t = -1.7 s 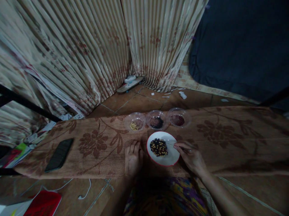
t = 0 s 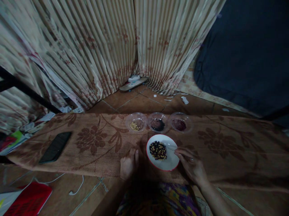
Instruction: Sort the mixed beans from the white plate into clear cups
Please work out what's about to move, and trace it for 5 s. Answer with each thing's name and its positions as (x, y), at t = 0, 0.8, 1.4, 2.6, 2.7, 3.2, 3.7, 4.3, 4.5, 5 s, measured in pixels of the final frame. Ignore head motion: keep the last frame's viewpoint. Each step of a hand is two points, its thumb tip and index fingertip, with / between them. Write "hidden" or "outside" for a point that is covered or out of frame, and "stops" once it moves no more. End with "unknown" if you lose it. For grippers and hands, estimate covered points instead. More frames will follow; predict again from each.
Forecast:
metal tweezers: (179, 152) (182, 150) (179, 154) (161, 127) (153, 123) (179, 147) (179, 155) stops
right hand: (177, 154)/(175, 154) (180, 150)/(178, 150) (177, 154)/(176, 155) (158, 127)/(156, 128) (152, 124)/(150, 125) (176, 148)/(176, 147) (176, 156)/(175, 156) stops

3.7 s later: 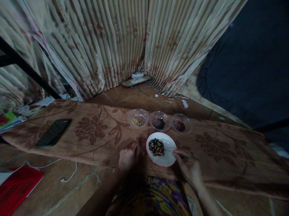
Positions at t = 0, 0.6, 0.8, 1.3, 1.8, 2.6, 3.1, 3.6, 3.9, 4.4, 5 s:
metal tweezers: (177, 153) (176, 153) (176, 153) (176, 153) (167, 130) (180, 155) (175, 155) (175, 155) (177, 145) (165, 126) (177, 148)
right hand: (174, 153)/(173, 154) (175, 153)/(173, 154) (174, 153)/(173, 154) (174, 154)/(173, 154) (164, 130)/(162, 130) (177, 155)/(177, 154) (172, 156)/(170, 156) (173, 156)/(171, 156) (174, 148)/(174, 147) (161, 126)/(160, 125) (175, 150)/(174, 149)

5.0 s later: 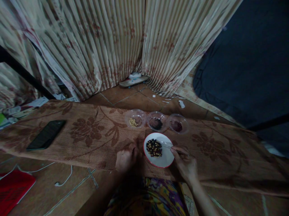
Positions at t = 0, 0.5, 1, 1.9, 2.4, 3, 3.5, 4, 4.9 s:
metal tweezers: (174, 149) (173, 150) (175, 149) (175, 151) (181, 128) (172, 148) (171, 149) (177, 128) (164, 145)
right hand: (172, 150)/(171, 150) (172, 151)/(170, 151) (174, 150)/(172, 151) (173, 152)/(172, 152) (177, 127)/(176, 127) (170, 148)/(168, 149) (169, 150)/(167, 150) (174, 131)/(173, 131) (162, 145)/(160, 146)

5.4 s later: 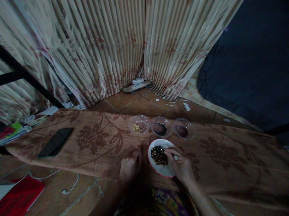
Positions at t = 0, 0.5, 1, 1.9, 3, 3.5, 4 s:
metal tweezers: (169, 152) (178, 146) (174, 153) (173, 154) (179, 146) (178, 154) (175, 159)
right hand: (166, 152)/(164, 152) (174, 144)/(172, 144) (173, 153)/(171, 153) (171, 154)/(169, 154) (176, 145)/(175, 145) (177, 154)/(175, 155) (171, 158)/(169, 159)

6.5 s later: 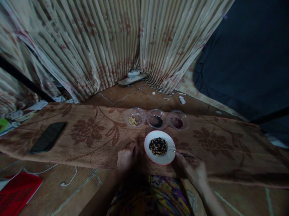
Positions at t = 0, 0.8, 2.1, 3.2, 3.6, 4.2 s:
metal tweezers: (181, 154) (178, 153) (172, 149) (158, 121) (180, 148) (171, 152)
right hand: (177, 153)/(176, 153) (175, 153)/(174, 152) (170, 149)/(168, 149) (154, 121)/(153, 120) (175, 147)/(175, 147) (167, 153)/(166, 153)

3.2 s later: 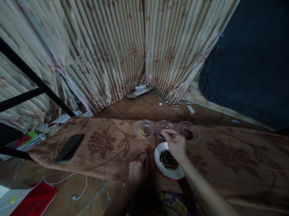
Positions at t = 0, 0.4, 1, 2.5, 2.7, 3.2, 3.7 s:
metal tweezers: (166, 132) (192, 159) (182, 164) (192, 156) (209, 138) (207, 147) (196, 164)
right hand: (163, 131)/(161, 131) (187, 159)/(187, 158) (179, 165)/(177, 165) (191, 156)/(189, 156) (204, 139)/(203, 139) (202, 147)/(202, 147) (194, 165)/(193, 164)

